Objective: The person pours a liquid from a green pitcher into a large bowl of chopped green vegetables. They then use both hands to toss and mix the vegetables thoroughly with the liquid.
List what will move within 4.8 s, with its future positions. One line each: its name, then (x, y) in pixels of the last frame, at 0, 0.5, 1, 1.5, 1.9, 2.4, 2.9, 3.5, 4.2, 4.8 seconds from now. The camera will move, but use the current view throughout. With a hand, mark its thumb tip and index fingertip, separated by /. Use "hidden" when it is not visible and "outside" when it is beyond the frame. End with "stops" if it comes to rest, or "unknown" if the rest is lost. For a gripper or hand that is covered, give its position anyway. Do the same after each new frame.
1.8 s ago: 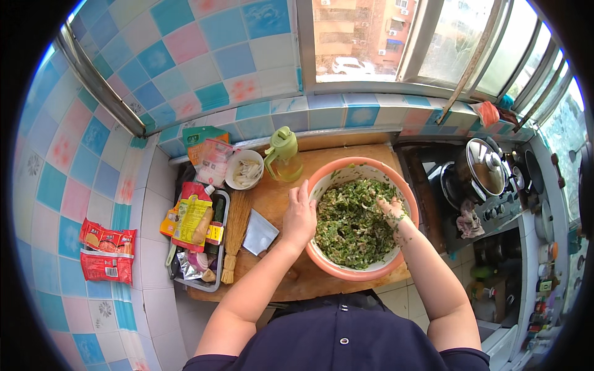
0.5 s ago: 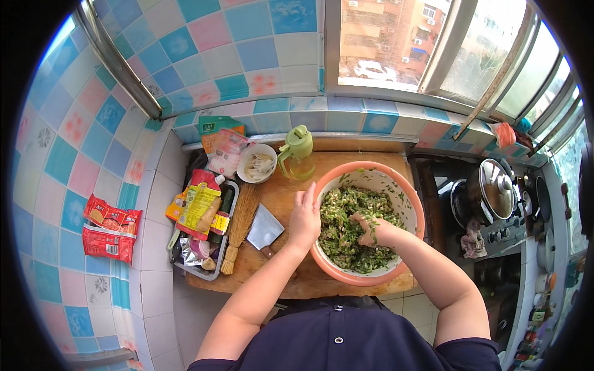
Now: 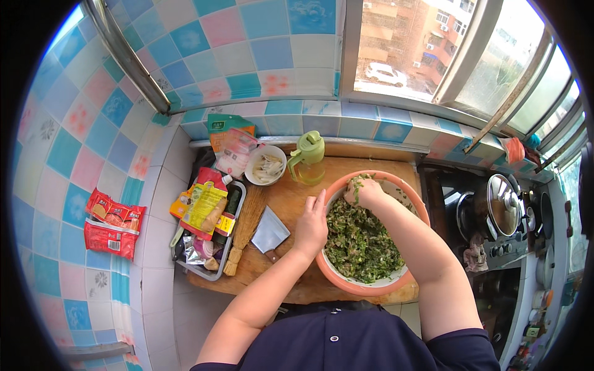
right hand: (352, 197)/(355, 195) (369, 268)/(354, 247) (367, 248)/(353, 220) (352, 212)/(354, 197) (375, 274)/(374, 258) (371, 238)/(360, 222) (329, 213)/(331, 208) (372, 259)/(352, 248) (381, 266)/(397, 243) (383, 241)/(381, 209)

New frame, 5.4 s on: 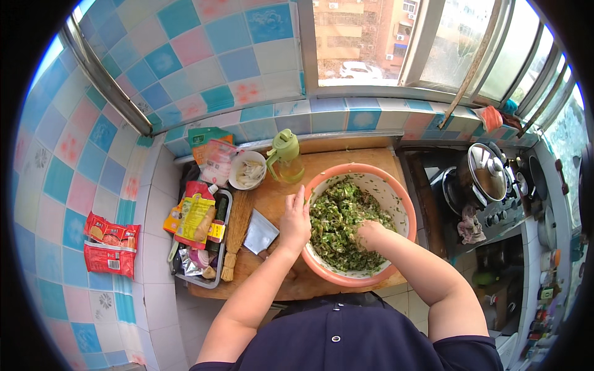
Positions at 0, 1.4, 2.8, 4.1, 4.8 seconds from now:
right hand: (363, 242)/(362, 238) (367, 222)/(356, 216) (358, 250)/(357, 241) (365, 233)/(358, 230) (336, 242)/(336, 234)

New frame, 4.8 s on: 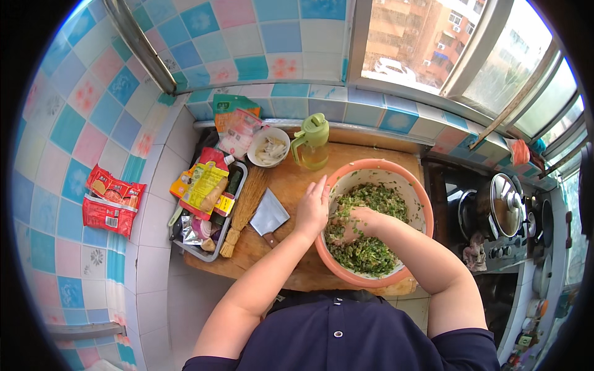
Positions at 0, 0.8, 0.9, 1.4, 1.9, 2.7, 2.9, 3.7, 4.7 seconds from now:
right hand: (345, 239)/(346, 231) (411, 251)/(405, 248) (405, 264)/(401, 262) (359, 257)/(361, 264) (377, 230)/(375, 226) (363, 231)/(359, 213) (384, 244)/(382, 242) (380, 238)/(384, 214) (377, 249)/(375, 243)

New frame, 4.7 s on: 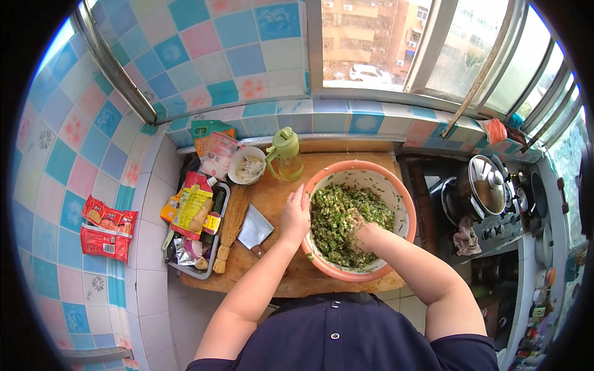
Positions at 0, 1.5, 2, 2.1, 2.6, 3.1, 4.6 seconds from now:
left hand: (306, 194)/(303, 185) (307, 196)/(302, 186) (308, 197)/(304, 187) (307, 197)/(304, 187) (308, 193)/(305, 186) (311, 193)/(309, 187) (336, 240)/(329, 209)
right hand: (364, 248)/(361, 243) (359, 243)/(348, 231) (369, 196)/(382, 203) (356, 186)/(366, 194) (352, 239)/(355, 232) (344, 193)/(349, 197) (359, 217)/(360, 202)

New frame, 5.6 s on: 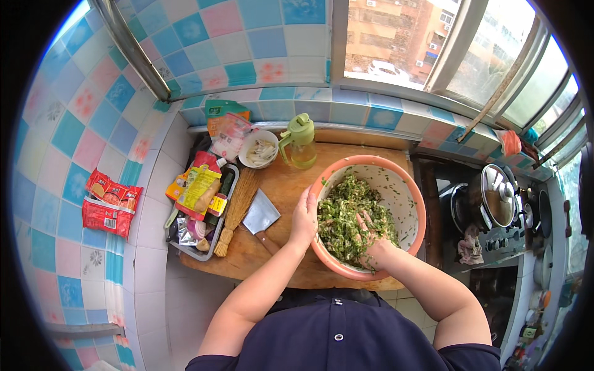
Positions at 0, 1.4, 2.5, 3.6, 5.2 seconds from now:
left hand: (312, 193)/(314, 186) (320, 183)/(317, 176) (323, 183)/(320, 177) (321, 184)/(318, 176) (326, 171)/(324, 162)
right hand: (361, 254)/(357, 237) (369, 238)/(354, 219) (384, 210)/(380, 216) (353, 250)/(352, 244) (334, 186)/(337, 180)

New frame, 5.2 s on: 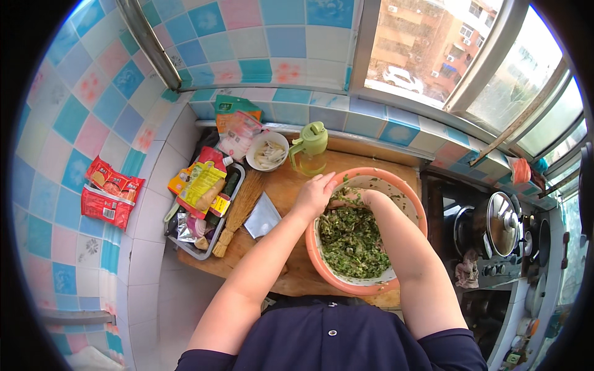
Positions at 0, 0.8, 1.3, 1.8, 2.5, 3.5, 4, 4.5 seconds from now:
large orange-rimmed mixing bowl: (367, 231) (366, 239) (366, 240) (366, 240) (366, 240) (369, 244) (370, 238) (370, 236)
chopped green vegetable mixture: (354, 238) (362, 241) (356, 247) (358, 246) (361, 245) (364, 252) (363, 245) (364, 241)
left hand: (334, 183)/(333, 173) (317, 208)/(318, 198) (319, 209)/(316, 197) (314, 206)/(316, 199) (319, 201)/(320, 194) (326, 201)/(326, 194) (333, 189)/(330, 182) (337, 186)/(335, 181)
right hand: (340, 197)/(343, 191) (385, 227)/(385, 209) (356, 229)/(354, 213) (368, 227)/(369, 225) (363, 260)/(361, 257) (370, 229)/(360, 230) (347, 240)/(352, 219) (392, 229)/(392, 232)

